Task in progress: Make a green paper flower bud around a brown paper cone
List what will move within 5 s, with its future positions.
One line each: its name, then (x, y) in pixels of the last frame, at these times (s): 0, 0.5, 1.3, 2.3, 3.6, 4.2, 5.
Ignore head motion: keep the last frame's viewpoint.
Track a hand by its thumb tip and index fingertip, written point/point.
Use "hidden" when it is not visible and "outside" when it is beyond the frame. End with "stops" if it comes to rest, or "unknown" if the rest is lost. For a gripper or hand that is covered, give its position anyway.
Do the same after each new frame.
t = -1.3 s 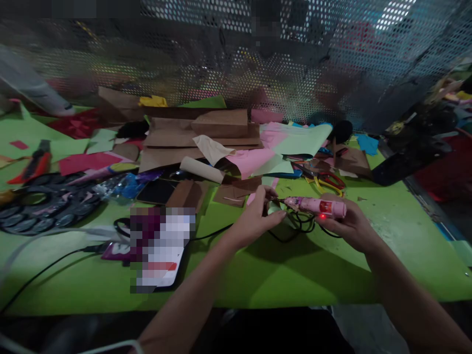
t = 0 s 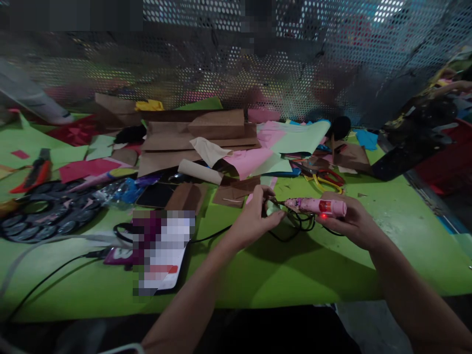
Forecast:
pink hot glue gun: (319, 206) (319, 207) (324, 203) (403, 217) stops
left hand: (283, 212)/(274, 198) (283, 212)/(273, 197) (282, 209)/(272, 196) (275, 202)/(267, 194) (268, 197)/(265, 191) (270, 201)/(266, 191) (275, 203)/(268, 192)
right hand: (316, 218)/(327, 220) (314, 219)/(326, 221) (318, 214)/(318, 214) unknown

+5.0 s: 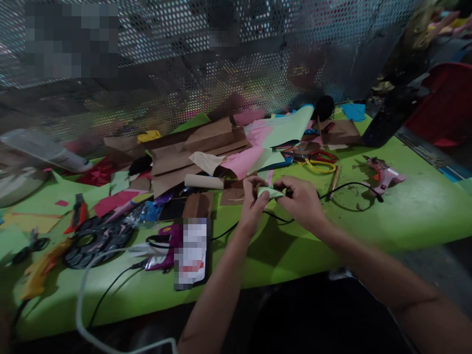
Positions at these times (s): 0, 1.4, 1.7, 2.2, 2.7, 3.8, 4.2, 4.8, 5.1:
left hand: (267, 190)/(262, 183) (269, 191)/(264, 184) (269, 191)/(264, 184) (269, 191)/(264, 184) (270, 191)/(264, 184) (269, 190)/(263, 184) (271, 191)/(265, 184) (276, 193)/(268, 185) (281, 198)/(271, 186)

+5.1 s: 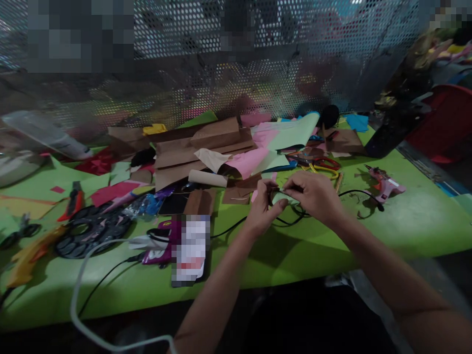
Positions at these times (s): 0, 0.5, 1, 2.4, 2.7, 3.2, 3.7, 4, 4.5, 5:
brown paper cone wrapped in green paper: (280, 199) (279, 198) (278, 197) (274, 189) stops
left hand: (287, 199)/(276, 188) (288, 199)/(276, 187) (284, 200)/(274, 186) (268, 194)/(267, 189) (268, 196)/(269, 191) (266, 195)/(268, 192) (268, 196)/(269, 191) stops
right hand: (285, 189)/(284, 192) (287, 190)/(283, 192) (283, 190)/(279, 191) (277, 184)/(274, 186) (277, 183)/(273, 185) (276, 184)/(273, 185) (277, 184)/(279, 187) stops

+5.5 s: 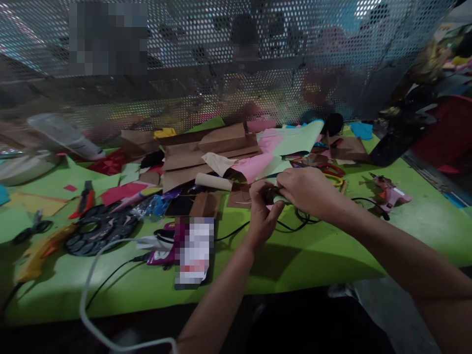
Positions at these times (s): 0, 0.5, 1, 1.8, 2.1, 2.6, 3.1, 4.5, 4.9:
right hand: (283, 186)/(280, 188) (285, 188)/(282, 188) (284, 186)/(283, 187) (284, 184)/(281, 185) (284, 184)/(282, 187) (284, 187)/(278, 186) (282, 187)/(272, 183) (276, 189)/(278, 191) (279, 189)/(280, 192)

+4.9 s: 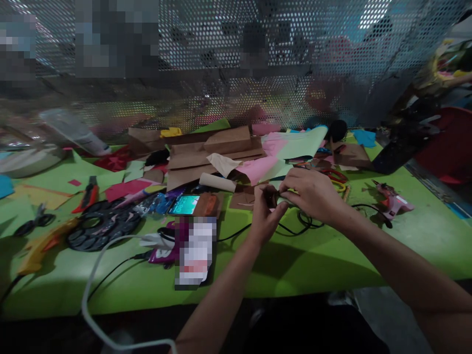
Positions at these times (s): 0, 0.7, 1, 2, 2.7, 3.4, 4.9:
left hand: (286, 202)/(274, 193) (291, 205)/(272, 194) (290, 205)/(272, 193) (279, 198)/(268, 192) (269, 189)/(268, 191) (283, 204)/(269, 189) (287, 207)/(282, 193)
right hand: (284, 192)/(284, 194) (283, 189)/(276, 188) (283, 190)/(266, 185) (281, 183)/(271, 173) (275, 187)/(283, 195) (281, 183)/(278, 185) (293, 198)/(286, 199)

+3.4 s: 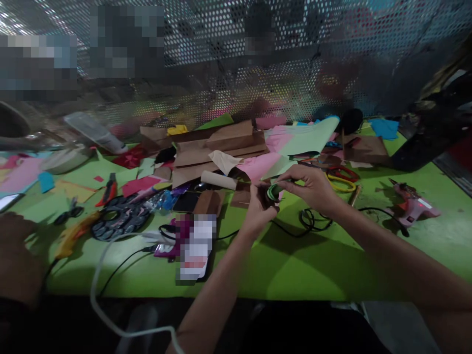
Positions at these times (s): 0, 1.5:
brown paper cone wrapped in green paper: (274, 194) (279, 202)
left hand: (282, 206)/(267, 189) (286, 209)/(281, 194)
right hand: (278, 184)/(275, 186) (289, 202)/(280, 204)

